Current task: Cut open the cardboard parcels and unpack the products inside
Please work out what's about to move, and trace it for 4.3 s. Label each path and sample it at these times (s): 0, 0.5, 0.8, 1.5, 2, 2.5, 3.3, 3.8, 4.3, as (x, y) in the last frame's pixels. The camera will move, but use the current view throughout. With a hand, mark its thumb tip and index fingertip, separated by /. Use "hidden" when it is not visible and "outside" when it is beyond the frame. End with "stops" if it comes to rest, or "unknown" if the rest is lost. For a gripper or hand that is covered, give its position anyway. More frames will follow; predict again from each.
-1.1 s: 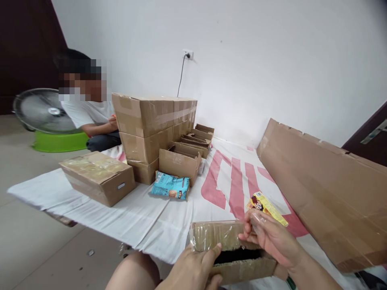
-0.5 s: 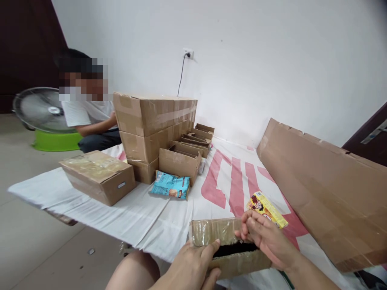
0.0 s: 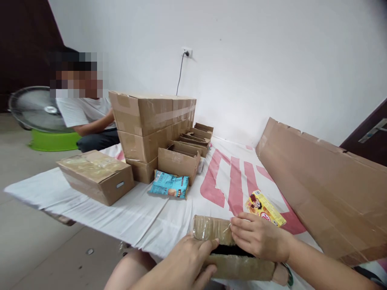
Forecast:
small taped cardboard box: (235, 250) (234, 250) (235, 252) (233, 250) (234, 251) (233, 252) (240, 240) (208, 220) (210, 216)
yellow snack box: (266, 208) (266, 208) (266, 208) (266, 208) (266, 208) (266, 208) (266, 208) (265, 216) (275, 214)
left hand: (209, 267)/(219, 246) (210, 268)/(220, 246) (209, 271)/(219, 251) (210, 269)/(220, 249) (207, 273)/(220, 254) (213, 269)/(211, 268) (208, 244)/(215, 247) (187, 223)/(192, 212) outside/(242, 274)
right hand: (237, 240)/(226, 246) (236, 231)/(229, 235) (239, 233)/(226, 237) (231, 234)/(227, 235) (230, 211)/(229, 215) (234, 205)/(235, 207) (246, 195)/(248, 198) (255, 198)/(257, 202) (260, 260)/(255, 256)

